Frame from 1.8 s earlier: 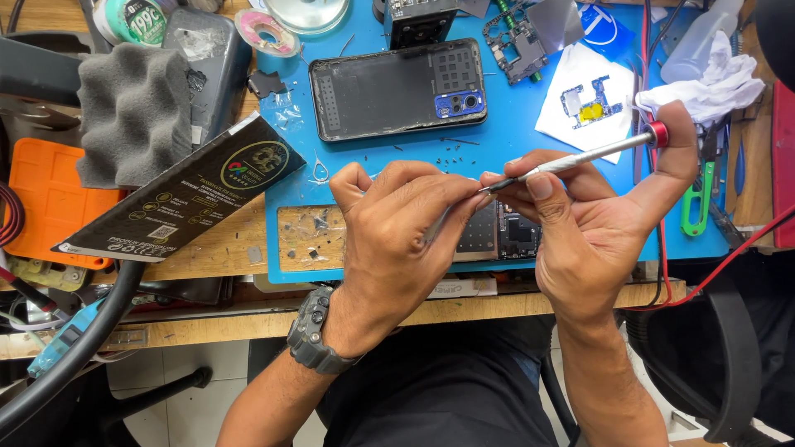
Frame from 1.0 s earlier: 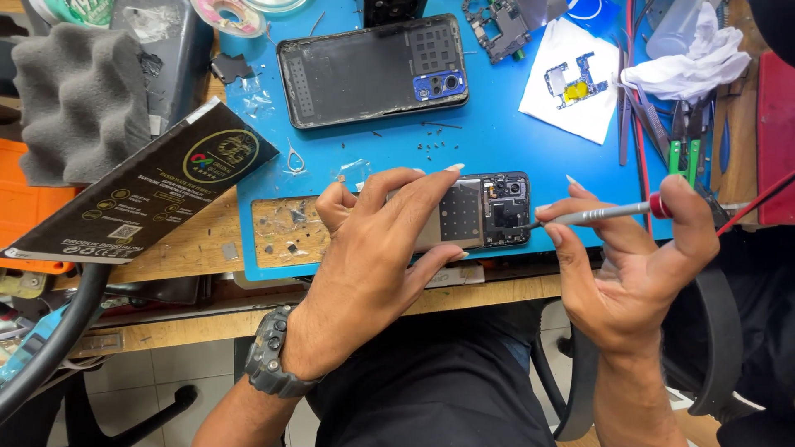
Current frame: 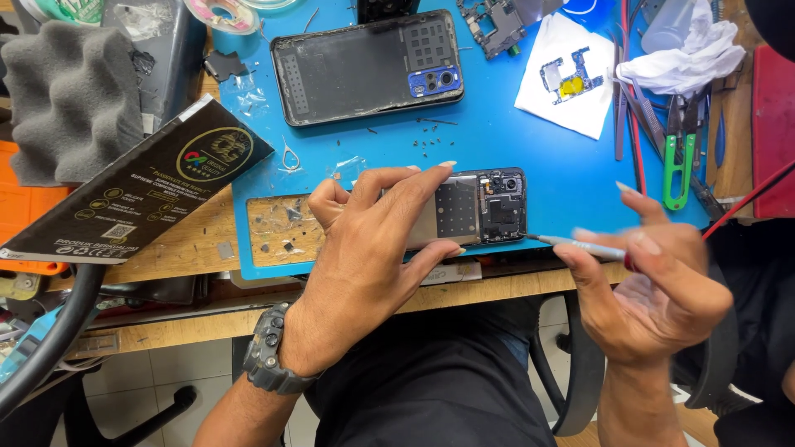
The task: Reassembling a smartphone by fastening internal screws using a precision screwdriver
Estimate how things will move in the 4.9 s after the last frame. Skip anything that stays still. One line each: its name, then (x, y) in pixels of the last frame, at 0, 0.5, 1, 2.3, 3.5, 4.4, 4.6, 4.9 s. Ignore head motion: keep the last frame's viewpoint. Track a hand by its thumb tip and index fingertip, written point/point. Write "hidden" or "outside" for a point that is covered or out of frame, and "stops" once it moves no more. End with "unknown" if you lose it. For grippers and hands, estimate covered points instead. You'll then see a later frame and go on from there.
silver precision screwdriver with red cap: (586, 248) (579, 246) (567, 230) (542, 143) (562, 223) (535, 244) stops
left hand: (455, 248)/(447, 170) (456, 249)/(444, 170) (457, 246)/(442, 170) (446, 181)/(452, 180) (458, 246)/(466, 179) (458, 246)/(458, 174) stops
right hand: (566, 242)/(647, 256) (566, 249)/(628, 242) (546, 246)/(610, 214) (493, 160)/(622, 86) (530, 235)/(617, 200) (539, 252)/(575, 241) (541, 252)/(564, 249) (528, 246)/(568, 244)

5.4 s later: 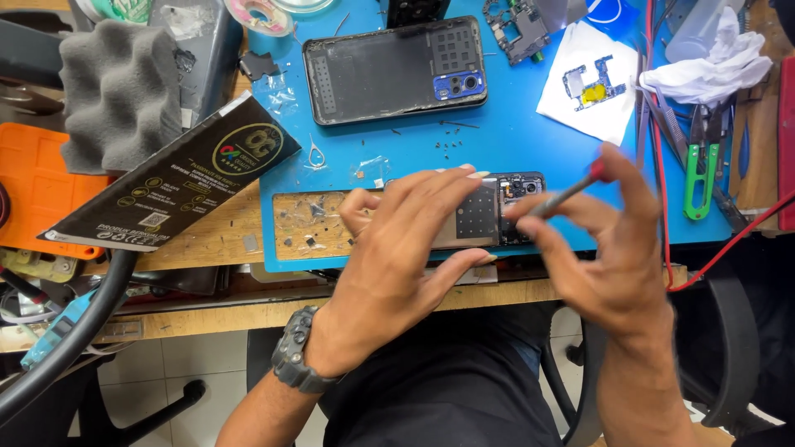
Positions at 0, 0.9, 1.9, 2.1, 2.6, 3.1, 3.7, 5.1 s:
silver precision screwdriver with red cap: (560, 199) (589, 169) (615, 230) (609, 236) (588, 255) (587, 257) (567, 244) (567, 141)
left hand: (489, 254)/(477, 180) (478, 183)/(484, 179) (479, 254)/(484, 172) (473, 244)/(482, 171) (473, 246)/(474, 169) (475, 248)/(469, 167) (474, 248)/(469, 167) (452, 167)/(459, 168)
right hand: (523, 226)/(604, 146) (530, 173)/(678, 122) (566, 235)/(673, 213) (561, 240)/(661, 222) (574, 256)/(634, 256) (569, 252)/(645, 263) (538, 262)/(605, 235) (515, 151)/(660, 89)

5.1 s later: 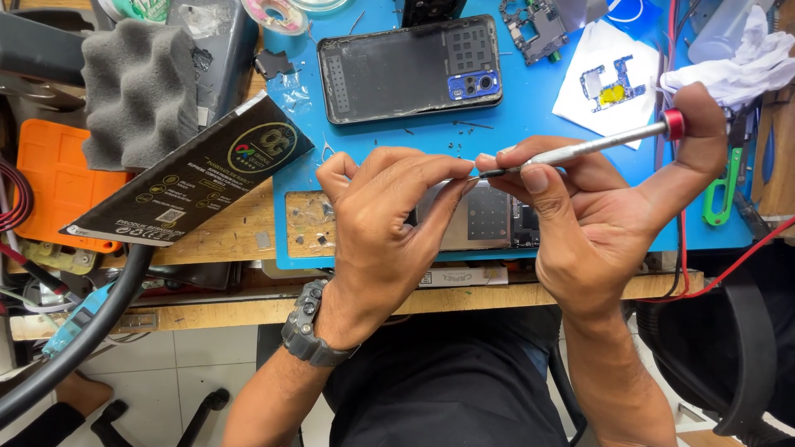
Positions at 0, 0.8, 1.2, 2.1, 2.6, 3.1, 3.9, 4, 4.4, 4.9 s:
silver precision screwdriver with red cap: (581, 149) (495, 159) (466, 159) (403, 168) (443, 153) (555, 87) (563, 145) (560, 148) (562, 146) (509, 168)
opened smartphone with exposed battery: (482, 216) (482, 216) (441, 221) (451, 231) (479, 219) (497, 225) stops
left hand: (463, 174)/(470, 175) (449, 265)/(402, 155) (432, 261)/(386, 161) (433, 268)/(384, 162) (441, 264)/(394, 168) (475, 240)/(430, 155) (459, 176)/(469, 171) (458, 175)/(465, 174) (455, 174)/(463, 172) (463, 278)/(431, 168)
right hand: (527, 158)/(680, 98) (463, 179)/(548, 124) (442, 177)/(503, 120) (415, 175)/(409, 143) (433, 182)/(472, 108) (515, 106)/(614, 32) (512, 160)/(658, 91) (506, 162)/(650, 90) (512, 159)/(658, 99) (477, 186)/(556, 133)

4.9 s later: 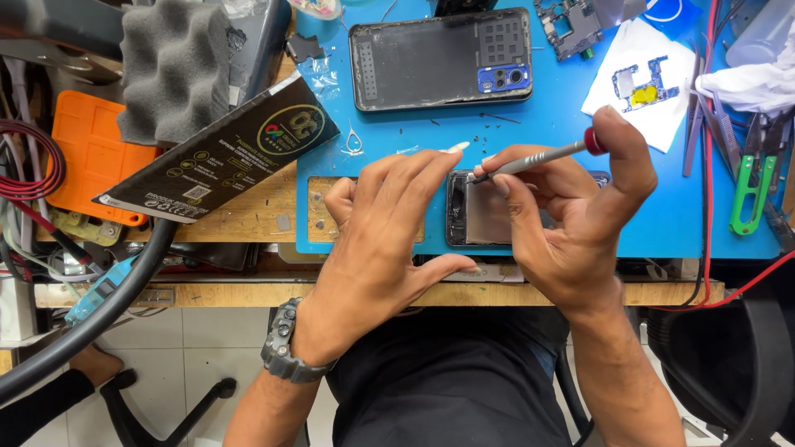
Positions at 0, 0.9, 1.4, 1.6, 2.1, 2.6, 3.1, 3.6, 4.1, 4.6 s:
silver precision screwdriver with red cap: (538, 159) (495, 193) (461, 217) (458, 221) (456, 217) (452, 220) (457, 219) (452, 222) (487, 214) (652, 159)
opened smartphone with exposed battery: (507, 212) (505, 216) (501, 230) (494, 193) (496, 194) (510, 199) (512, 206) (502, 189) (522, 221) (524, 214)
left hand: (480, 270)/(456, 157) (471, 265)/(435, 153) (478, 257)/(436, 150) (474, 258)/(436, 152) (474, 261)/(434, 152) (476, 261)/(437, 152) (476, 260)/(437, 150) (475, 260)/(436, 149) (477, 263)/(439, 150) (438, 206)/(475, 153)
right hand: (502, 177)/(592, 124) (475, 216)/(531, 157) (449, 253)/(478, 206) (443, 239)/(479, 220) (444, 235)/(470, 204) (454, 222)/(462, 213) (468, 216)/(470, 209) (464, 219)/(463, 213) (482, 218)/(510, 205) (652, 145)/(756, 100)

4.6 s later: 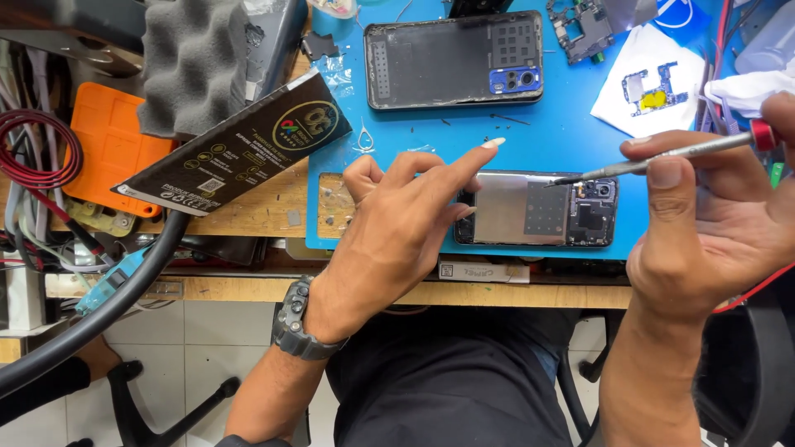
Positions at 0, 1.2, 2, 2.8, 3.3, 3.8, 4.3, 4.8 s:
silver precision screwdriver with red cap: (665, 158) (578, 97) (604, 164) (593, 167) (553, 207) (557, 210) (541, 220) (524, 232)
opened smartphone with exposed battery: (537, 210) (529, 198) (529, 198) (529, 198) (536, 192) (534, 192) stops
left hand: (449, 202)/(489, 149) (491, 189)/(472, 109) (451, 165)/(458, 120) (488, 189)/(491, 145) (473, 251)/(470, 143) (477, 200)/(472, 124) (472, 204)/(475, 152) (467, 205)/(473, 153)
right hand: (665, 144)/(770, 100) (544, 119)/(638, 43) (554, 178)/(693, 116) (546, 180)/(691, 125) (515, 223)/(607, 184) (517, 220)/(620, 183) (505, 226)/(593, 205) (499, 235)/(563, 234)

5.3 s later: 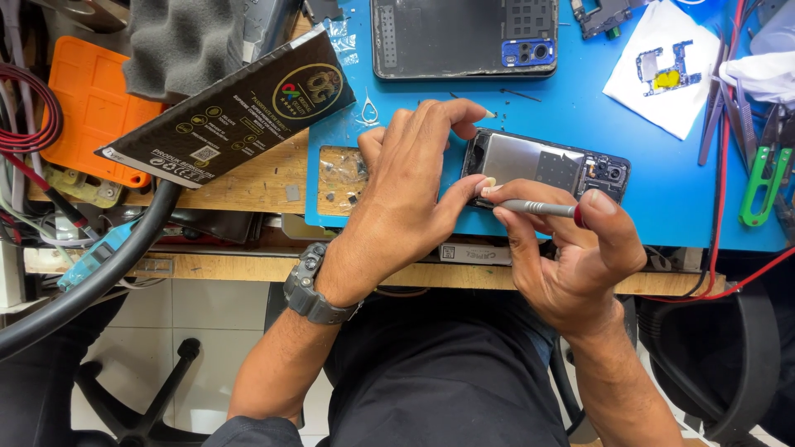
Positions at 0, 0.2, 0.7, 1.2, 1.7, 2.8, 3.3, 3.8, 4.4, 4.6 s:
silver precision screwdriver with red cap: (537, 207) (534, 205) (542, 203) (536, 203) (513, 206) (517, 192) (607, 74) (610, 103) (613, 114) (615, 119)
left hand: (475, 182)/(484, 123) (475, 180)/(483, 123) (478, 181)/(481, 125) (478, 182)/(481, 124) (479, 182)/(480, 122) (448, 180)/(470, 128) (468, 171)/(471, 127) (503, 146)/(495, 135) (513, 155)/(510, 144) (504, 149)/(514, 140)
right hand: (507, 210)/(580, 208) (505, 210)/(579, 204) (509, 207)/(593, 198) (506, 207)/(589, 197) (487, 220)/(552, 204) (514, 196)/(554, 180) (560, 91)/(679, 30) (572, 113)/(706, 48) (572, 125)/(713, 66) (575, 132)/(714, 70)

